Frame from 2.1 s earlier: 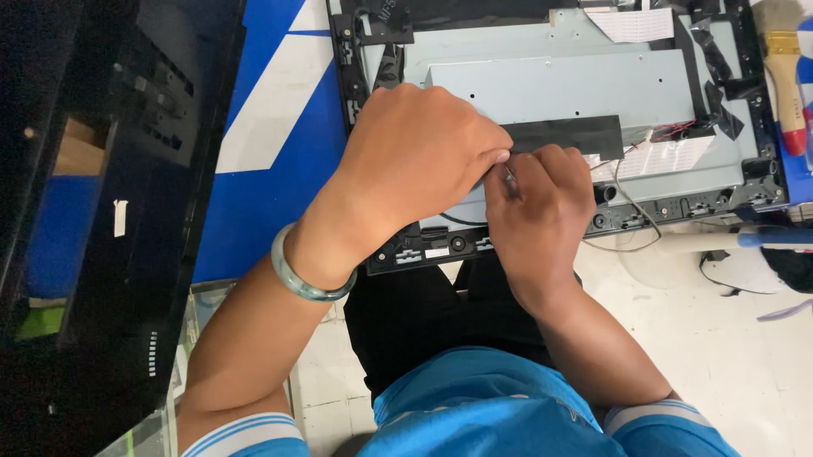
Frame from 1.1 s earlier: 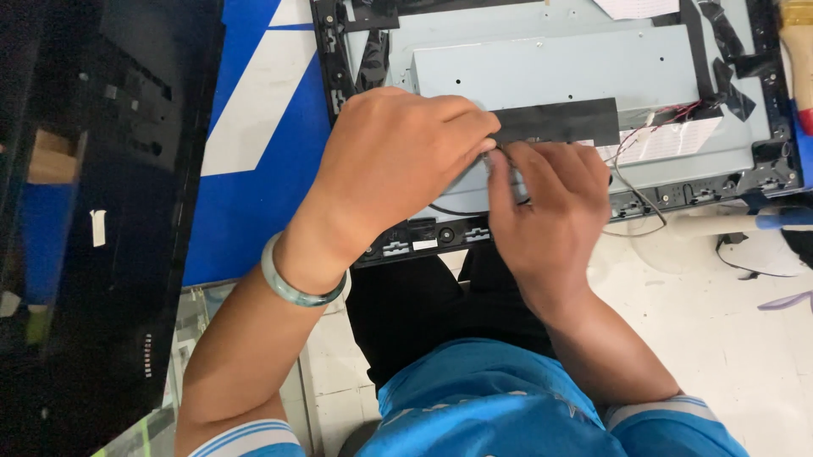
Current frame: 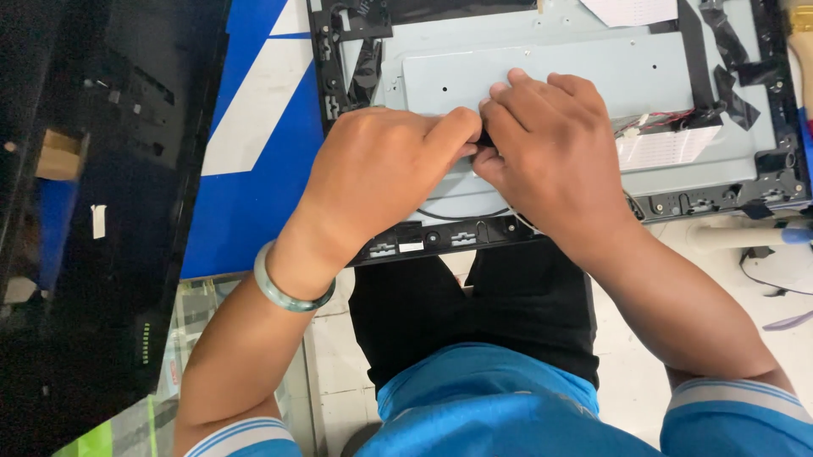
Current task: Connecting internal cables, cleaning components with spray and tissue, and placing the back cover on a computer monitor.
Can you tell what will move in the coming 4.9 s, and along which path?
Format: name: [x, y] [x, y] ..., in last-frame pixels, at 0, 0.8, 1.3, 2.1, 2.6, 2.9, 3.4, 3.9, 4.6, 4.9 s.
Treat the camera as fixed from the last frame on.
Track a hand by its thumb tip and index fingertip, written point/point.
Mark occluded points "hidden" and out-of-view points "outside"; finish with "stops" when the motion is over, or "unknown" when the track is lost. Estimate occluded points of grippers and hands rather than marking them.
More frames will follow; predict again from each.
small black oval speaker with wire: hidden hidden hidden hidden hidden [810, 136] outside outside [540, 19] [544, 18]
left hand: [472, 135]/[442, 140] [475, 158]/[484, 127] [453, 135]/[492, 121] [536, 131]/[530, 127] [618, 159]/[621, 133] [732, 179]/[780, 90] outside outside outside outside
right hand: [505, 119]/[492, 117] [684, 103]/[672, 102] [559, 116]/[575, 113] [783, 102]/[770, 79] [732, 119]/[717, 86] outside/[811, 89] outside outside outside [572, 72]/[531, 77]

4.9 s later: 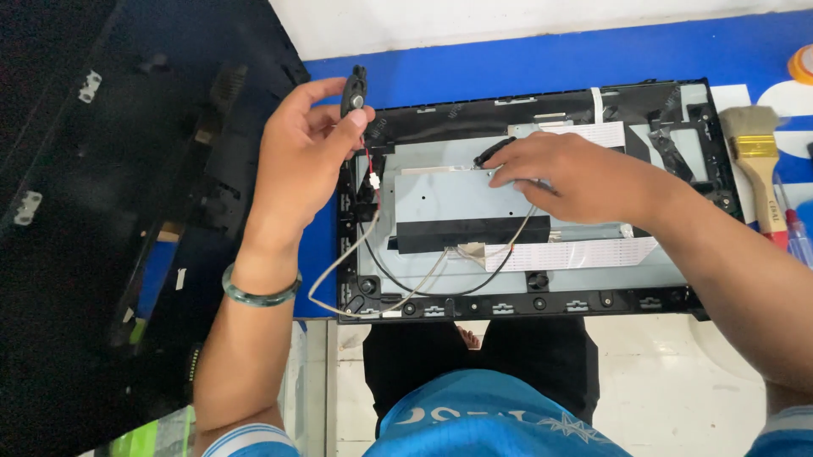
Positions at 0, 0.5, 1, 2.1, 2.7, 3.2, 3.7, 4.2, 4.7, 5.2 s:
small black oval speaker with wire: [356, 94] [349, 142] [373, 137] hidden [418, 146] [418, 146] [418, 146] [395, 178] [419, 190] [442, 202]
small black oval speaker with wire: [494, 151] [569, 210] [648, 271] [689, 215] [646, 191] [544, 172] [418, 360] [402, 292] [387, 232] [373, 175]
left hand: [361, 113]/[353, 85] [348, 151]/[344, 121] [373, 154]/[370, 116] [574, 231]/[591, 228] [468, 271]/[514, 223] [370, 330]/[364, 300] [342, 320]/[348, 290] [359, 272]/[383, 260] [464, 178]/[555, 163] [364, 226]/[371, 206]
right hand: [521, 187]/[492, 187] [615, 180]/[588, 177] [649, 263]/[642, 244] [697, 255]/[664, 244] [618, 235]/[611, 234] [578, 203]/[537, 215] [444, 397]/[423, 380] [356, 337]/[326, 332] [398, 202]/[341, 189] [513, 199]/[509, 169]

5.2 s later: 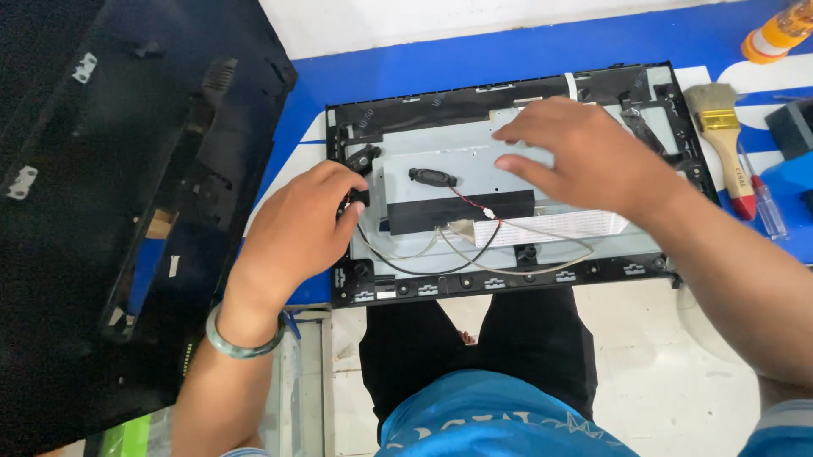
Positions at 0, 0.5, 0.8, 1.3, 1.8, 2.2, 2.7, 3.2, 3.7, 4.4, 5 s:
small black oval speaker with wire: [432, 178] [470, 185] [712, 127] [780, 100] [657, 90] [661, 105] [706, 58] [670, 81] [637, 58] [664, 69] [664, 69]
left hand: [357, 205]/[364, 186] [355, 201]/[357, 176] [353, 203]/[360, 184] [362, 211]/[363, 183] [509, 263]/[521, 250] [657, 134]/[628, 74] [701, 90]/[688, 73] [661, 109]/[660, 83] [634, 80]/[625, 37] [618, 186]/[609, 172] [622, 208]/[610, 208]
right hand: [499, 169]/[493, 143] [471, 194]/[468, 185] [707, 132]/[726, 119] [744, 109]/[780, 89] [657, 110]/[660, 78] [639, 136]/[641, 90] [674, 193]/[653, 179] [633, 210]/[637, 200] [622, 225]/[627, 209] [690, 164]/[674, 165] [660, 178]/[657, 173]

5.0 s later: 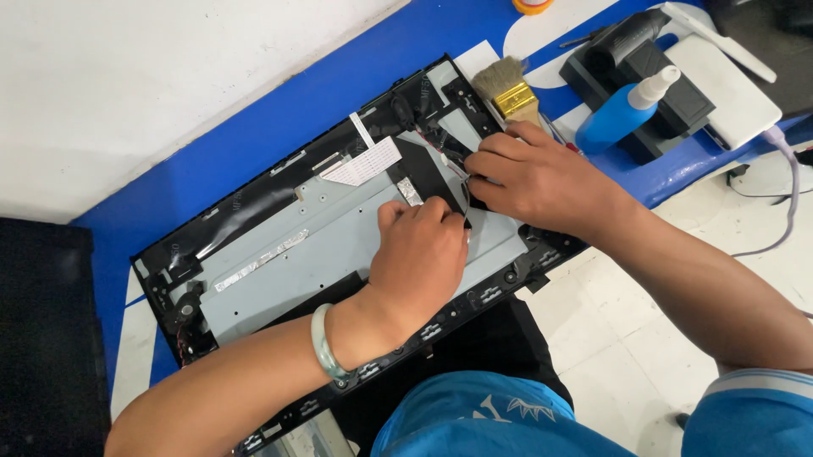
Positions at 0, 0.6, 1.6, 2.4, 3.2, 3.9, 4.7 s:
small black oval speaker with wire: [404, 109] [404, 109] [404, 109] [418, 120] [410, 121] [417, 111] [409, 118]
left hand: [462, 232]/[455, 233] [472, 226]/[473, 218] [480, 251]/[491, 230] [416, 127]/[415, 105] [407, 132]/[405, 103] [421, 127]/[420, 99] [415, 127]/[407, 97]
right hand: [483, 188]/[476, 186] [522, 178]/[522, 183] [491, 204]/[477, 195] [452, 118]/[436, 115] [437, 126]/[433, 126] [478, 116]/[467, 119] [441, 150]/[449, 134]

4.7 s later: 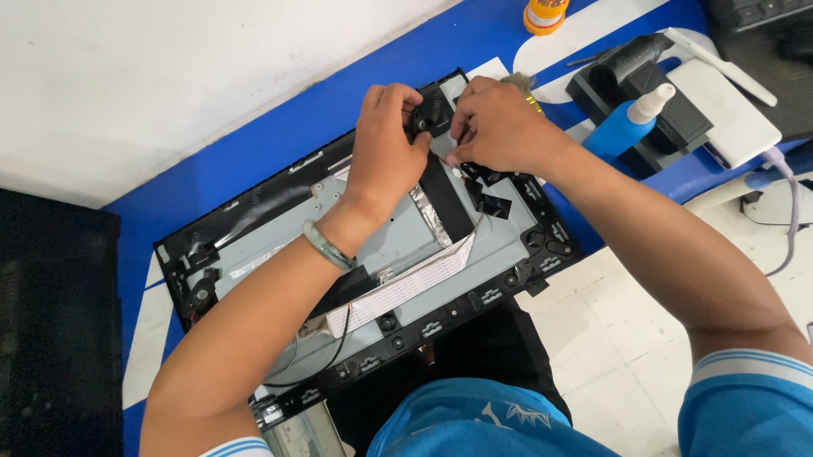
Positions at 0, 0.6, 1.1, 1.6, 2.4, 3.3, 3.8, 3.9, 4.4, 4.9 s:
small black oval speaker with wire: [420, 123] [425, 118] [438, 112] [438, 100] [434, 97] [437, 102] [440, 99] [440, 99] [442, 104] [445, 105]
left hand: [426, 135]/[420, 106] [429, 135]/[425, 105] [440, 127]/[445, 99] [441, 113]/[444, 87] [441, 107]/[440, 80] [414, 119]/[428, 94] [427, 127]/[424, 113] [423, 121]/[426, 112] stops
right hand: [450, 157]/[458, 143] [462, 156]/[453, 127] [457, 157]/[459, 120] [467, 147]/[456, 149] [481, 156]/[452, 161] [457, 80]/[449, 82] [461, 81]/[456, 81] [462, 82]/[457, 81] [461, 95]/[456, 85] [463, 96]/[458, 88]

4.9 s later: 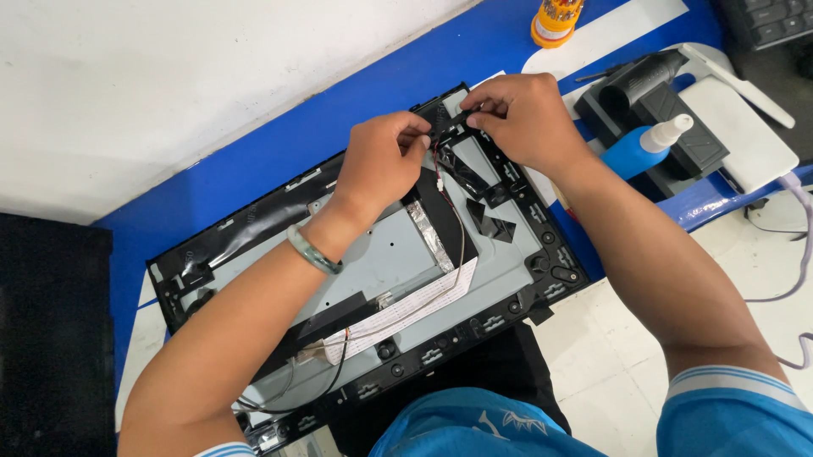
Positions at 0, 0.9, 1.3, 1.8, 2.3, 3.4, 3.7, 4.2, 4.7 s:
long strip of black tape: [464, 175] [464, 175] [464, 175] [464, 175] [464, 175] [471, 179] [473, 176] [479, 182] [481, 183]
left hand: [424, 138]/[432, 130] [426, 136]/[433, 130] [424, 137]/[432, 136] [427, 140]/[433, 138] [427, 146]/[431, 139] [437, 194]/[436, 184] [440, 191]/[438, 183] [448, 186]/[445, 181] [456, 184]/[453, 184]
right hand: [468, 116]/[463, 107] [475, 109]/[466, 106] [471, 110]/[465, 111] [475, 112]/[466, 108] [480, 111]/[467, 106] [469, 157]/[460, 151] [458, 181]/[450, 169] [464, 160]/[454, 164] [474, 156]/[469, 171]

